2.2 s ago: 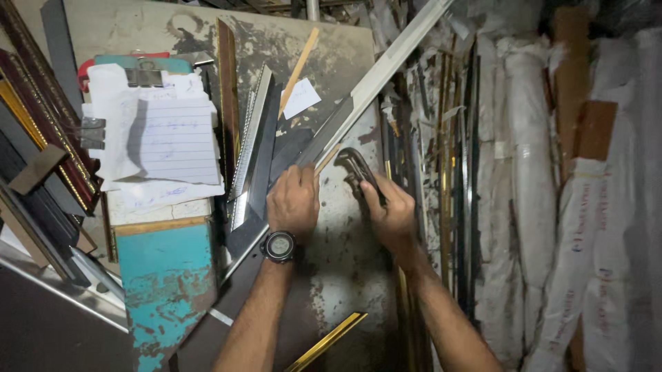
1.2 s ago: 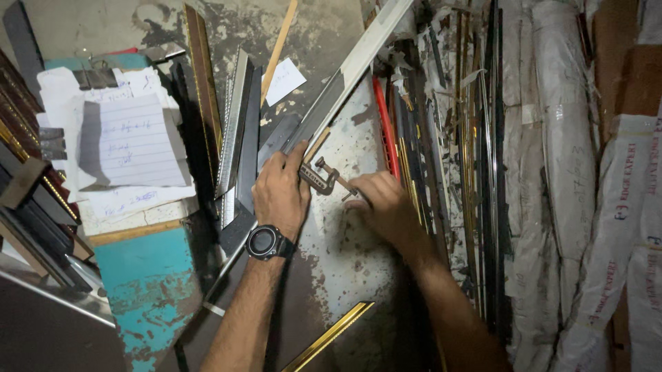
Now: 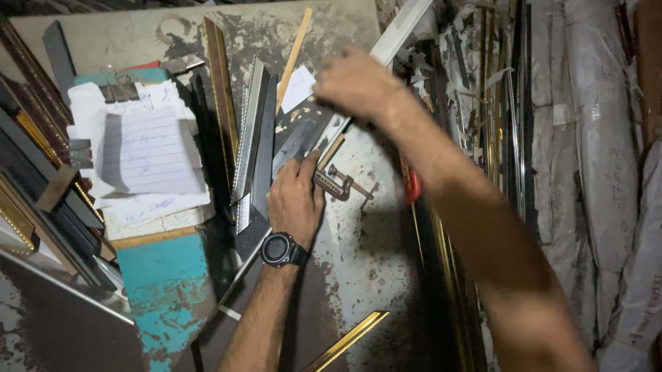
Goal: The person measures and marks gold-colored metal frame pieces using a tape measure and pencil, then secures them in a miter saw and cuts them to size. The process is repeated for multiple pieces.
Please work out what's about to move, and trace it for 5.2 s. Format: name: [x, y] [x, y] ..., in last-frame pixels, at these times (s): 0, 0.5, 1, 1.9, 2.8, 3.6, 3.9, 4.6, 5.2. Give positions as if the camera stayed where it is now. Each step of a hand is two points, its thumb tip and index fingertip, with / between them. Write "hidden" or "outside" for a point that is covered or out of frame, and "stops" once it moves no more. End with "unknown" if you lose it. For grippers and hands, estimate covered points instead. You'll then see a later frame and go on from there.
dark grey frame strip: [325, 116] [339, 71] stops
right hand: [334, 95]/[332, 94] [374, 198]/[364, 183] [383, 177]/[376, 178] [374, 185]/[372, 191] [370, 201]/[369, 189] [379, 184]/[375, 190] [365, 215]/[356, 202] [376, 194]/[365, 197] [353, 217]/[348, 210]

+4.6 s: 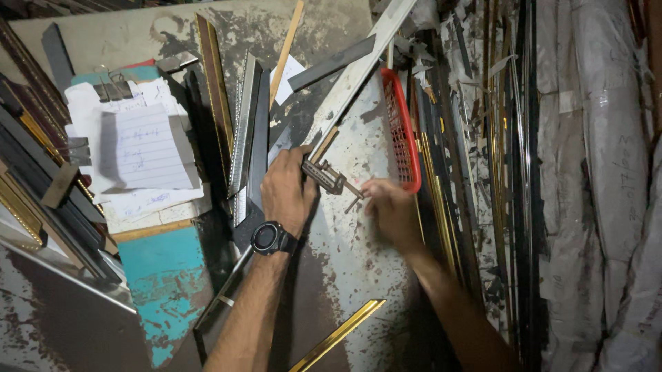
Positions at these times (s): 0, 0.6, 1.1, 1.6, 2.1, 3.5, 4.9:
right hand: [375, 186]/[363, 189] [352, 209]/[347, 203] [372, 178]/[363, 177] [359, 200]/[357, 196] [352, 205]/[354, 201] [366, 201]/[358, 192] [363, 193]/[353, 186]

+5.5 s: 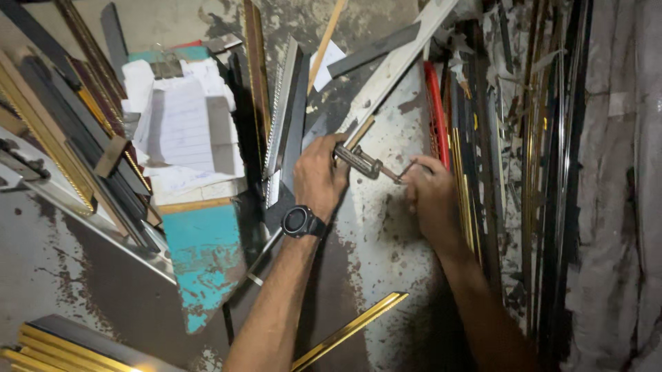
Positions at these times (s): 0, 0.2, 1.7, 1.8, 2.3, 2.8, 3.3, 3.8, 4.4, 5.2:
right hand: [410, 167]/[404, 160] [410, 172]/[396, 164] [391, 194]/[380, 180] [382, 202]/[378, 189] [398, 168]/[391, 168] [383, 198]/[381, 179] [401, 177]/[393, 178] [380, 203]/[382, 188] [401, 168]/[397, 173] [399, 172]/[394, 166]

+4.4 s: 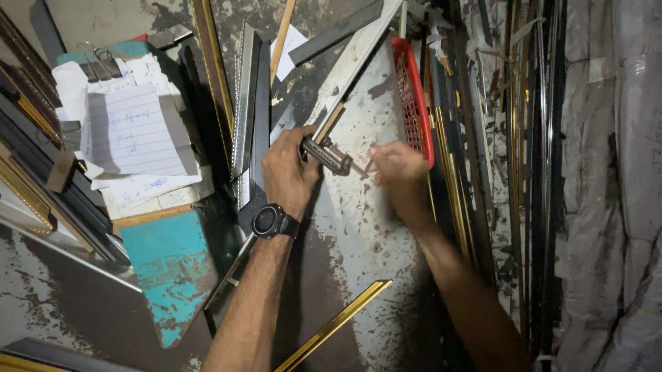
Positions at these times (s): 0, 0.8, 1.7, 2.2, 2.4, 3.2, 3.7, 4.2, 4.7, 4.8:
right hand: [378, 154]/[374, 159] [377, 158]/[372, 152] [346, 188]/[350, 188] [378, 147]/[380, 162] [363, 183]/[361, 174] [376, 158]/[373, 161] [356, 188]/[357, 184] [367, 162]/[368, 167] [355, 190]/[357, 182] [372, 169]/[363, 171]

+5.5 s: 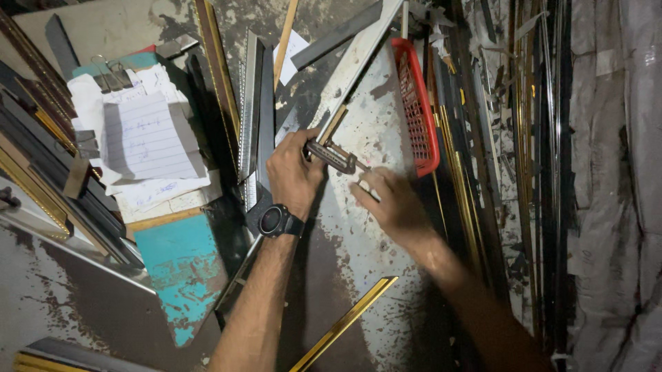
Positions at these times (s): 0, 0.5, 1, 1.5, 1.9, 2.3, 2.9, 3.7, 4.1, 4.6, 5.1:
right hand: [354, 201]/[353, 179] [378, 156]/[370, 166] [364, 174]/[370, 168] [362, 178]/[367, 178] [374, 153]/[378, 155] [388, 167]/[379, 158] [360, 188]/[365, 180] [380, 149]/[379, 149] [385, 144]/[386, 146] [376, 148]/[384, 147] [360, 189]/[363, 184]

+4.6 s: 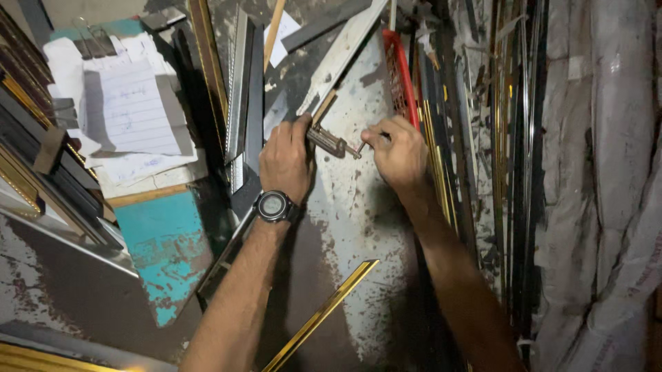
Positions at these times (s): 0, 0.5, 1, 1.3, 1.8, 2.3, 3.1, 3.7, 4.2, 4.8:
metal C-clamp: [329, 142] [327, 142] [326, 143] [322, 140] [319, 143] [318, 144] [324, 143] [327, 142] [335, 138] [312, 131]
gold frame piece: [321, 315] [321, 315] [321, 315] [321, 315] [321, 315] [321, 315] [321, 315] [321, 315] [321, 315] [289, 363]
left hand: [298, 142]/[303, 115] [305, 145]/[304, 116] [303, 146]/[303, 121] [304, 144]/[301, 122] [296, 148]/[300, 128] [296, 147]/[299, 132] [312, 148]/[321, 135] [310, 145]/[319, 137] [325, 133]/[328, 124] outside
right hand: [364, 137]/[371, 136] [347, 176]/[350, 171] [341, 176]/[347, 176] [339, 179]/[341, 176] [310, 190]/[325, 194] [360, 137]/[364, 145] [396, 133]/[388, 137] [386, 85]/[390, 91] [392, 60]/[400, 63] [354, 266]/[348, 257]

